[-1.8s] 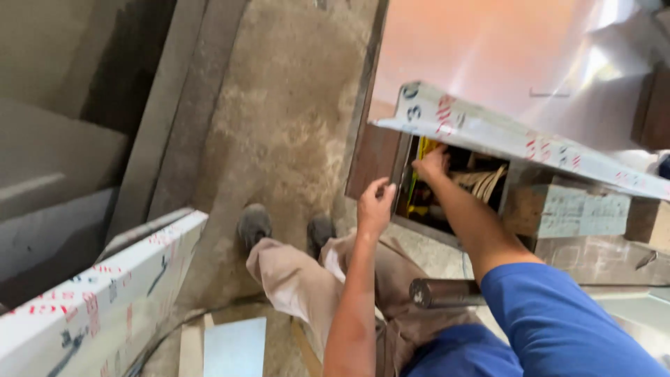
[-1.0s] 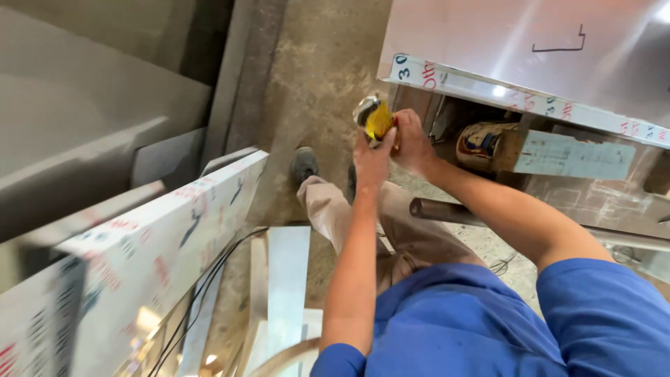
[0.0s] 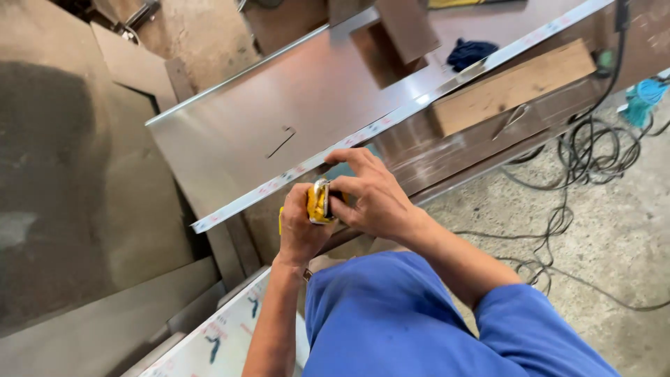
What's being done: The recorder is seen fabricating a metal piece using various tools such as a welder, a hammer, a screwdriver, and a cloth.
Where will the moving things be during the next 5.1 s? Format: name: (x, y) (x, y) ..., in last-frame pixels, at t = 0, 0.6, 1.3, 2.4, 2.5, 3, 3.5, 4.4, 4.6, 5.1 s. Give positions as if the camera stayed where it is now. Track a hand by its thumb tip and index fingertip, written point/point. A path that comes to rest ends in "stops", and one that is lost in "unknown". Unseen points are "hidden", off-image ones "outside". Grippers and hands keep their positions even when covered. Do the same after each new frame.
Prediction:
yellow welding rod packet: (317, 203) (514, 2) outside outside outside outside outside outside stops
thin welding rod: hidden hidden hidden hidden hidden hidden outside outside outside (550, 61)
black electrode holder: (622, 13) (622, 13) (622, 13) (622, 13) (622, 13) (622, 13) (622, 13) (622, 13) (621, 4) (628, 30)
left hand: (332, 205)/(319, 189) (457, 70)/(467, 59) outside outside outside outside outside outside outside (555, 73)/(546, 69)
right hand: (334, 205)/(333, 193) (487, 96)/(490, 80) outside outside outside outside outside outside (604, 23)/(628, 17) (612, 44)/(626, 44)

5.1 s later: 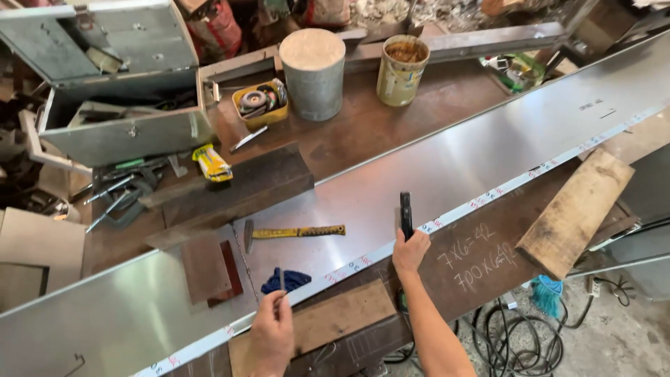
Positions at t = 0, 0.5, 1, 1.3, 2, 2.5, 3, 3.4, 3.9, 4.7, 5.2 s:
thin welding rod: (282, 285) (360, 325) (296, 332) (315, 336) (288, 295) (291, 289) (295, 288) (295, 292) (285, 289) (294, 288) (287, 293)
black electrode holder: (406, 220) (371, 310) (365, 332) (369, 351) (378, 368) (378, 358) (375, 355) (371, 353) (367, 346) (371, 345) (373, 342)
left hand: (284, 299)/(280, 293) (358, 311)/(358, 309) (297, 332)/(298, 329) (315, 335)/(314, 331) (281, 299)/(275, 283) (294, 295)/(289, 279) (300, 295)/(294, 279) (302, 300)/(297, 284) (348, 309)/(348, 299) (353, 309)/(353, 301) (342, 307)/(348, 294)
right hand: (399, 231)/(412, 230) (388, 302)/(370, 291) (367, 342)/(376, 294) (373, 355)/(385, 327) (402, 360)/(371, 344) (401, 350)/(366, 339) (397, 347)/(363, 339) (394, 344)/(359, 335) (387, 348)/(357, 329) (391, 338)/(360, 329) (382, 345)/(363, 322)

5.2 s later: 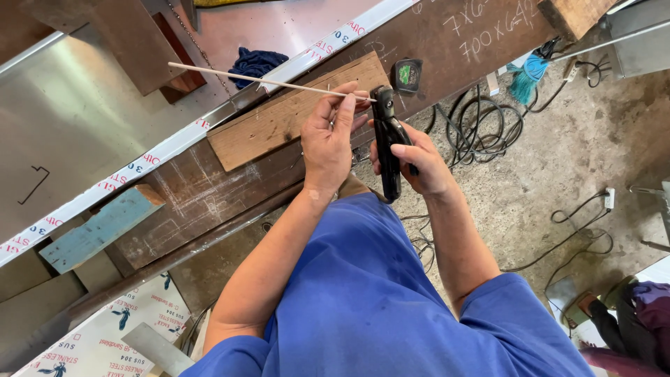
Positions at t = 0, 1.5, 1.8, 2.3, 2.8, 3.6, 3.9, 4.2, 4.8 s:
thin welding rod: (272, 83) outside outside outside stops
black electrode holder: (387, 142) (473, 46) (465, 58) (445, 47) stops
yellow-handled hammer: (220, 2) (220, 2) (220, 2) (220, 2) outside outside outside stops
dark blue cloth: (256, 66) (256, 66) (256, 66) (256, 66) (256, 66) (256, 66) (252, 54) (185, 12) (247, 69)
rusty steel I-beam block: (147, 47) (147, 47) (147, 47) (118, 23) outside outside outside outside outside
left hand: (349, 102)/(356, 87) (298, 163)/(280, 135) (293, 152)/(282, 138) (178, 30)/(104, 11) (165, 33)/outside (153, 16)/outside (116, 43)/(30, 21) (75, 79)/outside (74, 92)/outside
right hand: (398, 147)/(372, 124) (455, 67)/(488, 33) (454, 71)/(478, 47) (331, 47)/(331, 33) outside outside (259, 58)/(251, 27) (200, 12)/outside (250, 72)/(247, 79)

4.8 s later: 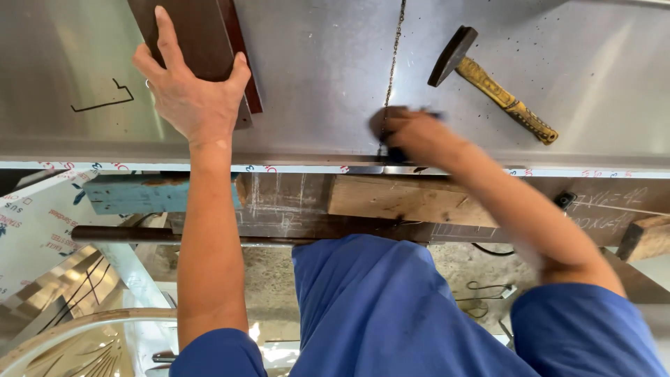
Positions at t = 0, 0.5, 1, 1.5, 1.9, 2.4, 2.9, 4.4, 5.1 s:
yellow-handled hammer: (494, 91) (494, 91) (494, 91) (494, 91) (494, 91) (494, 91) (548, 114) (600, 110) (600, 110)
dark blue cloth: (403, 136) (317, 130) (378, 69) (533, 67) (616, 40) (570, 43) (570, 43) (445, 67) (456, 81)
rusty steel I-beam block: (199, 54) (201, 63) (264, 64) (291, 58) (294, 77) (293, 78) (290, 81) (266, 100) (231, 144)
left hand: (233, 73)/(157, 10) (238, 79)/(165, 24) (298, 78)/(234, 25) (328, 79)/(270, 22) (325, 90)/(276, 36) (322, 93)/(273, 43) (319, 93)/(273, 44) (303, 121)/(237, 69) (277, 153)/(186, 125)
right hand: (406, 146)/(397, 145) (327, 141)/(311, 143) (398, 93)/(392, 58) (552, 72)/(562, 47) (611, 48)/(643, 32) (553, 54)/(578, 30) (539, 115)/(559, 103) (438, 84)/(438, 65) (467, 81)/(472, 67)

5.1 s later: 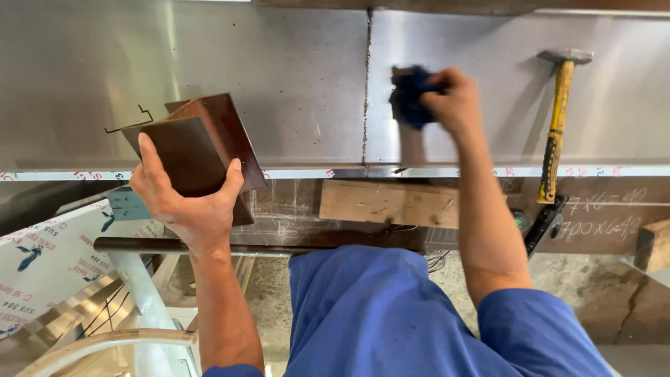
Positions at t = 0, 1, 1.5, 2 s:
dark blue cloth: (412, 96) (330, 41) (502, 109) (262, 116)
rusty steel I-beam block: (194, 155) (209, 152) (178, 184) (173, 203)
left hand: (234, 162)/(146, 137) (242, 163)/(164, 136) (216, 194)/(129, 178) (210, 211)/(119, 189)
right hand: (429, 96)/(432, 84) (335, 82)/(324, 66) (495, 120)/(506, 104) (293, 105)/(295, 90)

